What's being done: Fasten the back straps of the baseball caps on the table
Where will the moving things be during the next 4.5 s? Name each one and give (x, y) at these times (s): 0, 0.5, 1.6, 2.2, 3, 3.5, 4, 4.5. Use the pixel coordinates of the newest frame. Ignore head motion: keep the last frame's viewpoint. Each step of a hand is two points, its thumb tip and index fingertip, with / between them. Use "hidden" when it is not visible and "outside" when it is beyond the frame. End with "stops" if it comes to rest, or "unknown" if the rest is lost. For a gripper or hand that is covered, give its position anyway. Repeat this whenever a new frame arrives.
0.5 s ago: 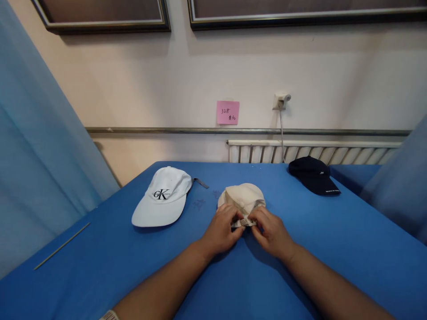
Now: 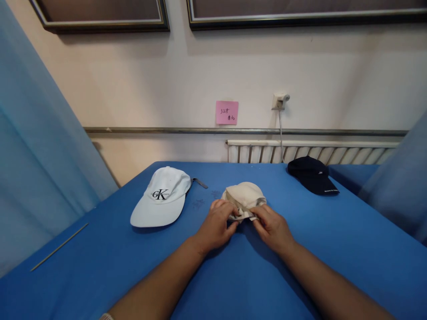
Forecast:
beige baseball cap: (244, 199) (245, 199) (244, 200) (242, 203) (241, 207) (242, 212) (245, 215) (252, 221)
left hand: (236, 223)/(239, 218) (228, 214)/(229, 215) (227, 208)/(227, 213) (221, 201)/(221, 203) (223, 209)/(224, 209) (232, 209)/(228, 212) (237, 215)/(232, 218) (238, 221)/(235, 215)
right hand: (256, 219)/(248, 213) (259, 219)/(253, 214) (259, 218)/(258, 217) (256, 226)/(254, 223) (251, 220)/(251, 214) (252, 215)/(257, 209) (258, 213)/(259, 217) (266, 206)/(267, 210)

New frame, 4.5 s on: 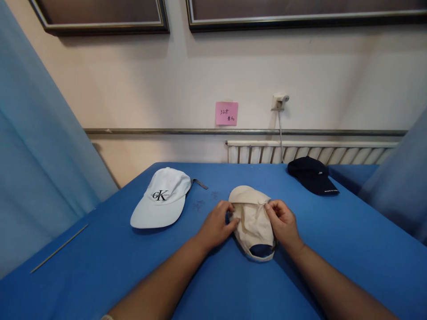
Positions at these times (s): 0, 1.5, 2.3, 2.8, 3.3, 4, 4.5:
beige baseball cap: (252, 221) (247, 223) (247, 227) (245, 228) (245, 230) (234, 231) (226, 218)
left hand: (238, 222)/(235, 215) (238, 221)/(231, 227) (238, 220)/(234, 221) (234, 215)/(232, 220) (241, 221)/(248, 214) (226, 209)/(229, 205) (216, 207)/(216, 199)
right hand: (266, 207)/(268, 210) (260, 212)/(261, 216) (262, 216)/(262, 218) (259, 216)/(259, 219) (252, 227)/(253, 231) (265, 208)/(263, 211) (258, 212)/(258, 218)

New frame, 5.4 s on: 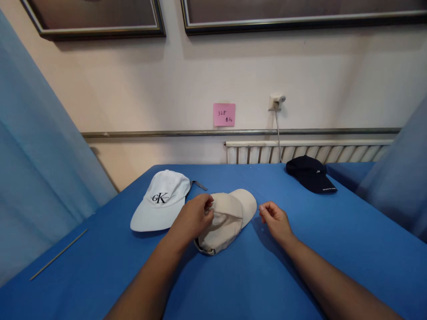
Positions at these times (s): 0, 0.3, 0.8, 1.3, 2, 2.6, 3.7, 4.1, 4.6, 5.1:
beige baseball cap: (225, 220) (225, 219) (225, 217) (225, 215) (225, 215) (232, 219) (316, 222) (377, 219) (369, 217) (376, 222)
left hand: (213, 210)/(214, 205) (210, 210)/(213, 204) (210, 205)/(214, 197) (210, 200)/(216, 191) (209, 203)/(215, 193) (230, 190)/(240, 182) (292, 189)/(306, 182) (318, 193)/(330, 187) (262, 221)/(265, 216) (254, 229)/(259, 224)
right hand: (260, 206)/(261, 212) (259, 207)/(259, 213) (259, 206)/(260, 212) (265, 200)/(264, 203) (264, 202)/(263, 205) (259, 204)/(262, 205) (352, 245)/(358, 250) (414, 255)/outside (411, 255)/(422, 257) (407, 269)/(418, 267)

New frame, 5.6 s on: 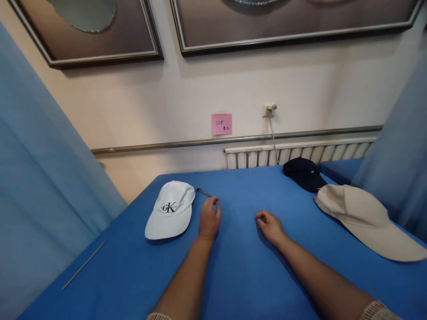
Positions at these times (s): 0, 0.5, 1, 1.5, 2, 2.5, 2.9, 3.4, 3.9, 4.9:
white CK baseball cap: (171, 209) (171, 207) (252, 195) (247, 202) (242, 199) (248, 196) stops
left hand: (216, 206)/(217, 199) (176, 204)/(175, 203) (227, 211)/(231, 208) (227, 191)/(230, 187) (233, 208)/(228, 202) (232, 199)/(232, 192) (231, 209)/(232, 200) (256, 233)/(259, 227) (257, 235)/(260, 234) (256, 232)/(257, 234)
right hand: (260, 220)/(257, 218) (258, 228)/(256, 227) (282, 207)/(282, 205) (279, 207)/(278, 205) (266, 211)/(267, 203) (269, 216)/(267, 217) (266, 214)/(265, 215) (267, 218)/(265, 219) (269, 219)/(264, 217) (266, 222)/(262, 222)

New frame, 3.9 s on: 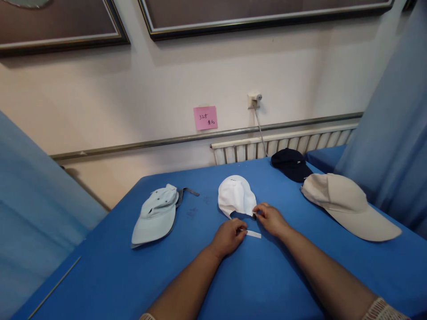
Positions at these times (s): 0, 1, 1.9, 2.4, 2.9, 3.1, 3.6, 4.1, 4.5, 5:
left hand: (245, 234)/(248, 232) (245, 231)/(246, 232) (240, 220)/(242, 223) (241, 221)/(243, 225) (243, 223)/(246, 224) (242, 224)/(244, 221) stops
right hand: (258, 216)/(253, 213) (254, 219)/(251, 219) (249, 214)/(249, 214) (248, 216)/(249, 216) (247, 217)/(248, 217) (248, 215)/(248, 217) (246, 219)/(249, 219) (248, 220)/(248, 219) (247, 219)/(250, 222) (249, 213)/(252, 215)

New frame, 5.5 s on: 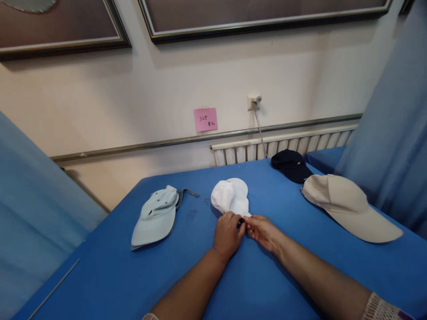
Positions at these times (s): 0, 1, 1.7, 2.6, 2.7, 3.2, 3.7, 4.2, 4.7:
left hand: (243, 223)/(242, 222) (241, 221)/(240, 217) (243, 223)/(243, 221) (243, 224)/(244, 222) (243, 224)/(243, 223) (244, 226)/(244, 224) (243, 222)/(245, 214) (243, 220)/(242, 215) (241, 219)/(238, 210)
right hand: (243, 218)/(245, 219) (244, 217)/(246, 219) (244, 215)/(249, 218) (245, 215)/(250, 216) (244, 218)/(249, 216) (242, 220)/(250, 216) (244, 217)/(251, 211) stops

